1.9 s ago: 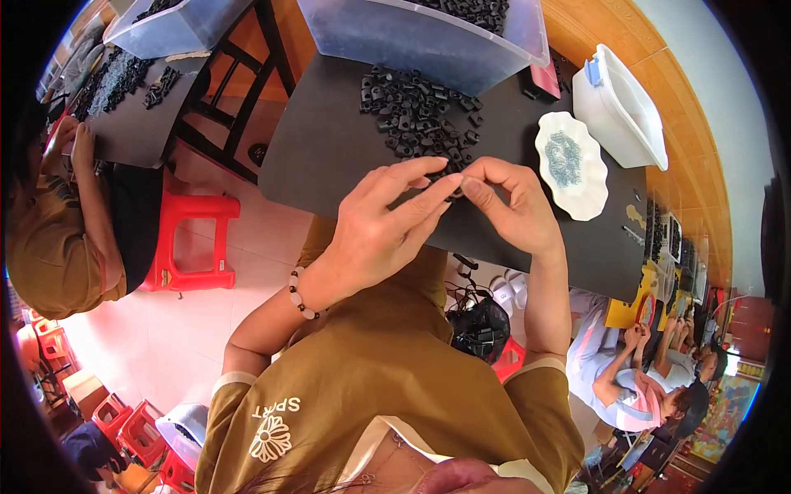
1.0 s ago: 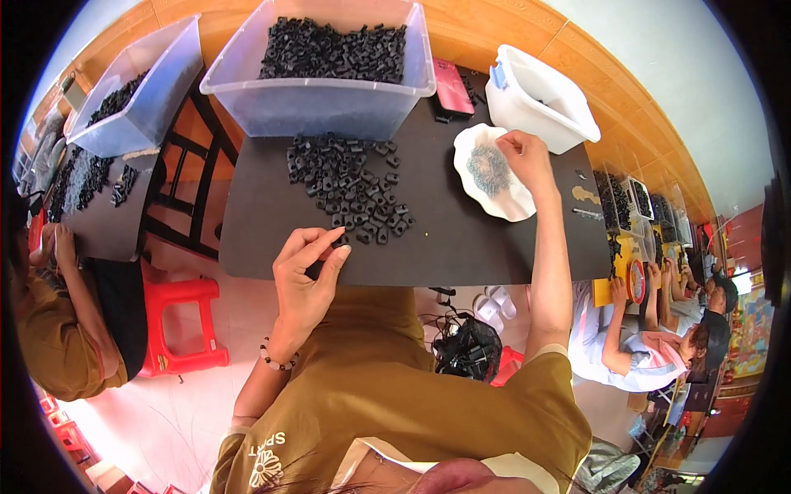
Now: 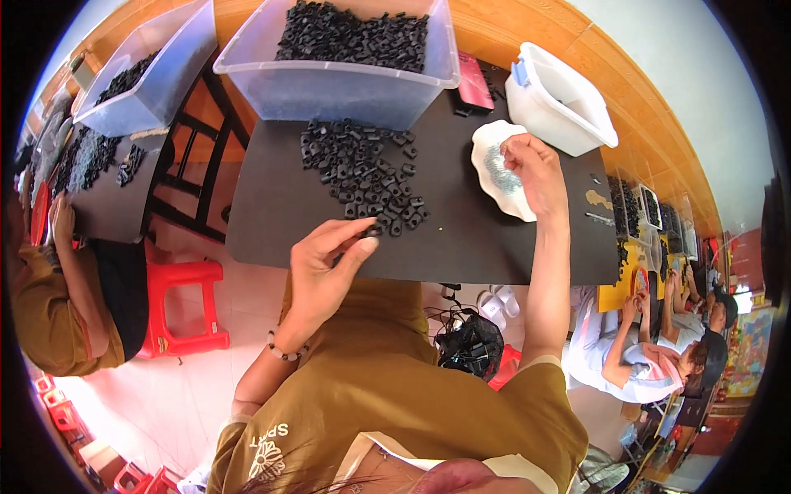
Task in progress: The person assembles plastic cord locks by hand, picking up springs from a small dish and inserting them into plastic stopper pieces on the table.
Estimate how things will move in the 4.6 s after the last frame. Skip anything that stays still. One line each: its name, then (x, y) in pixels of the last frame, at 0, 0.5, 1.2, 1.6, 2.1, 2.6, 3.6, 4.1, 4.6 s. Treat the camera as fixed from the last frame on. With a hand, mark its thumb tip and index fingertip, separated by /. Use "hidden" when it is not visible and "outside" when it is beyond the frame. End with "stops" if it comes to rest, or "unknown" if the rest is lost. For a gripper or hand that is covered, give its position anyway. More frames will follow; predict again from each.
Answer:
black plastic cord lock plunger: (373, 231) (407, 239) (384, 246) (356, 239) (357, 238) (358, 237) (397, 263) (396, 265) (400, 271)
small metal spring: (503, 153) (411, 228) (387, 242) (359, 236) (360, 235) (361, 234) (403, 262) (402, 263) hidden
left hand: (373, 242)/(374, 219) (402, 251)/(407, 228) (384, 258)/(388, 239) (357, 251)/(361, 232) unknown
right hand: (512, 147)/(505, 152) (422, 221)/(415, 224) (416, 200)/(409, 196) (397, 178)/(398, 172) (387, 181)/(395, 176) (397, 174)/(401, 168) (423, 257)/(421, 252) (416, 260)/(419, 254) (413, 271)/(420, 267)

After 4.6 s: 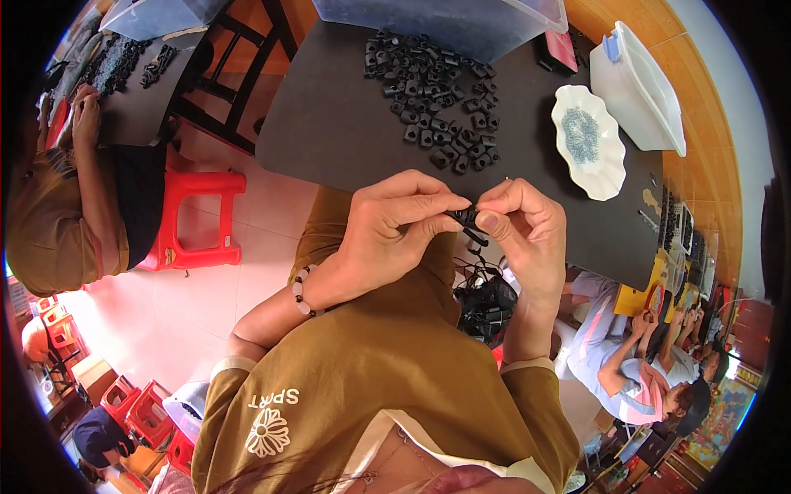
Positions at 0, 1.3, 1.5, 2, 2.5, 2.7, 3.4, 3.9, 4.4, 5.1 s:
black plastic cord lock plunger: (459, 215) (451, 210) (452, 210) (457, 213) (476, 197) (478, 193) (478, 200) (476, 207) (476, 221) (478, 217)
black plastic cord lock housing: (472, 216) (464, 210) (465, 210) (469, 213) (489, 200) (492, 195) (502, 203) (488, 209) (482, 223) (489, 217)
left hand: (452, 224)/(466, 202) (446, 217)/(457, 196) (445, 215)/(457, 195) (449, 216)/(462, 198) (468, 201)/(482, 182) (471, 198)/(484, 180) (474, 208)/(486, 187) (466, 211)/(482, 193) (452, 223)/(481, 206) (474, 224)/(488, 200)
right hand: (474, 218)/(483, 216) (473, 203)/(470, 201) (474, 206)/(470, 202) (478, 206)/(476, 204) (494, 203)/(492, 191) (496, 197)/(497, 181) (510, 202)/(504, 193) (493, 205)/(493, 202) (484, 216)/(489, 223) (526, 204)/(467, 193)

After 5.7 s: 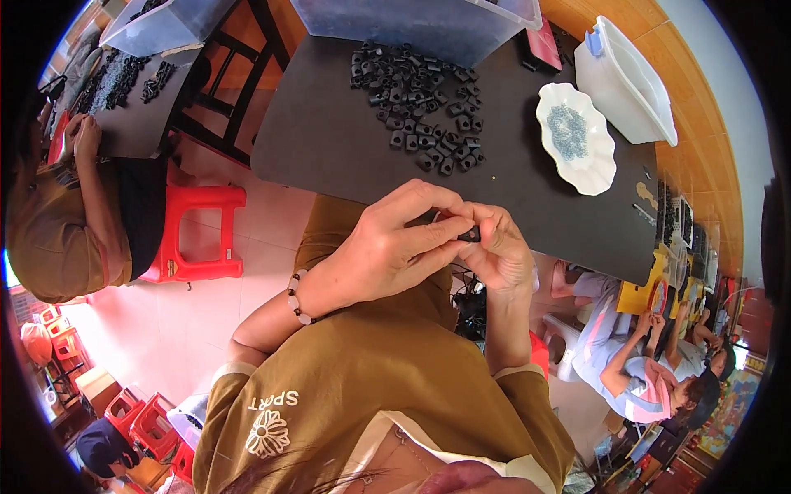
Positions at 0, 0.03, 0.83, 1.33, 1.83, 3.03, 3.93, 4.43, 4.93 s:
black plastic cord lock plunger: (465, 233) (464, 233) (452, 206) (655, 57) hidden hidden hidden hidden hidden
black plastic cord lock housing: (473, 235) (473, 235) (461, 205) (658, 59) hidden hidden hidden hidden hidden
left hand: (453, 241)/(471, 222) (452, 243)/(470, 223) (444, 216)/(454, 194) (428, 198)/(433, 190) (429, 195)/(435, 183) (440, 172)/(441, 156) (430, 187)/(435, 169) (423, 188)/(425, 171) (425, 192)/(429, 177)
right hand: (494, 220)/(448, 214) (492, 220)/(447, 214) (466, 201)/(467, 197) (667, 60)/(663, 61) (494, 90)/(491, 86) (446, 177)/(446, 161) (569, 139)/(573, 128) (571, 130)/(572, 126) (557, 124)/(560, 118)

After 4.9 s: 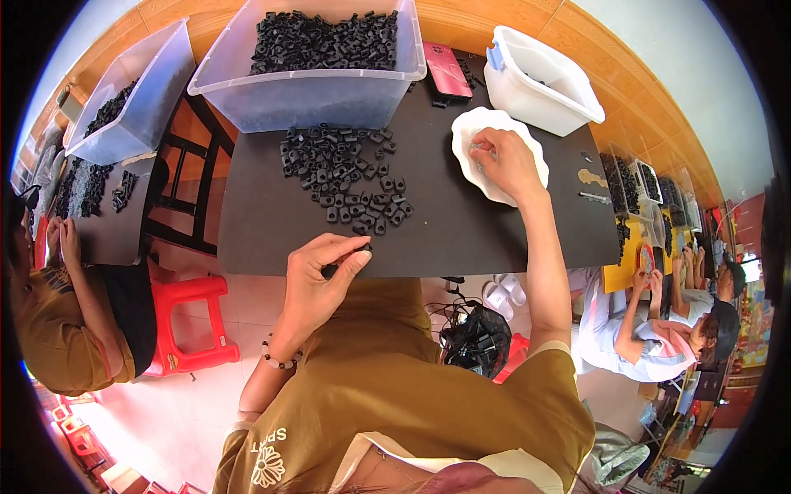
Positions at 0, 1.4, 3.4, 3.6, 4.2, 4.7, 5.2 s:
black plastic cord lock plunger: (365, 248) (399, 197) (345, 228) (345, 228) (340, 227) (369, 251) (371, 260)
small metal spring: hidden (494, 141) (429, 157) (427, 162) (420, 176) (380, 248) (376, 259)
small metal spring: hidden hidden (423, 159) (398, 171) stops
left hand: (366, 254)/(367, 240) (400, 209)/(401, 194) (347, 235)/(345, 219) (348, 236)/(346, 220) (343, 238)/(342, 219) (364, 256)/(373, 237) (366, 264)/(376, 249)
right hand: (479, 149)/(481, 143) (494, 149)/(496, 143) (431, 170)/(431, 163) (431, 179)/(432, 165) (429, 179)/(430, 173) (393, 250)/(398, 247) (383, 260)/(389, 253)

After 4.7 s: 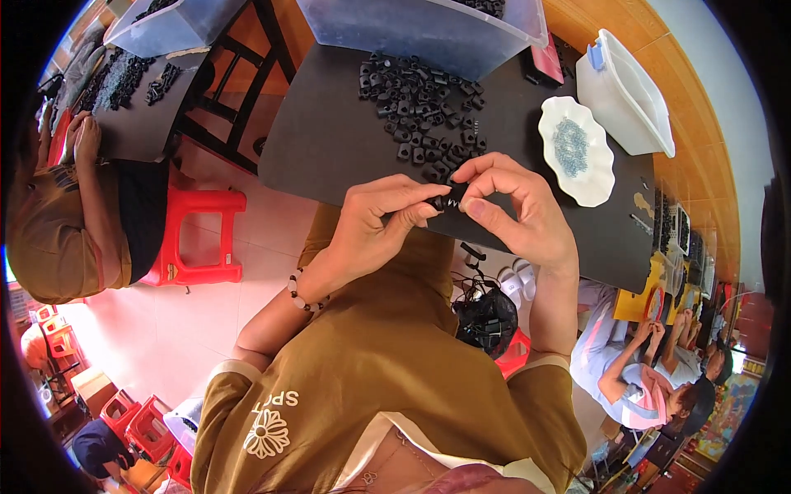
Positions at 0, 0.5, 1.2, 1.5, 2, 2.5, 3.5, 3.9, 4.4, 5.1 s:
black plastic cord lock plunger: (438, 203) (434, 213) (431, 216) (429, 224) (421, 222) (410, 213) (427, 221) (431, 228) (436, 237) (433, 225)
small metal spring: (452, 203) (442, 213) (435, 214) (433, 217) (428, 221) (416, 212) (434, 221) hidden hidden hidden
left hand: (430, 206)/(446, 189) (429, 215)/(443, 203) (425, 211)/(445, 210) (423, 225)/(440, 215) (420, 231)/(430, 216) (409, 222)/(420, 205) (425, 234)/(433, 208) (428, 238)/(436, 212) (411, 241)/(434, 222) (430, 235)/(440, 210)
right hand: (467, 209)/(470, 207) (452, 216)/(458, 211) (431, 226)/(431, 203) (433, 232)/(431, 213) (476, 127)/(476, 124) (464, 101)/(477, 102) (452, 223)/(454, 210) (449, 232)/(451, 223) (443, 238)/(449, 237) (483, 220)/(448, 206)

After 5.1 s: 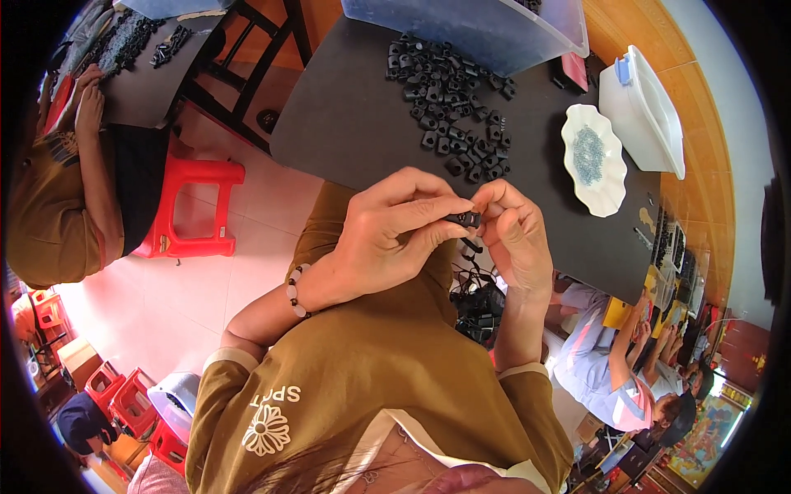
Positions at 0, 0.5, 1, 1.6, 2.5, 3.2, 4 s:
black plastic cord lock plunger: (459, 219) (471, 241) (463, 222) hidden hidden hidden hidden
black plastic cord lock housing: (472, 220) (483, 241) (475, 223) hidden hidden hidden hidden
left hand: (454, 229)/(469, 204) (464, 248)/(483, 227) (457, 233)/(473, 207) (443, 206)/(458, 193) (436, 201)/(451, 191) (436, 200)/(449, 190) (438, 191)/(452, 176)
right hand: (512, 220)/(473, 200) (511, 230)/(447, 229) (499, 218)/(450, 207) (619, 130)/(608, 132) (515, 148)/(513, 129) (512, 123)/(511, 110) (502, 123)/(505, 121)

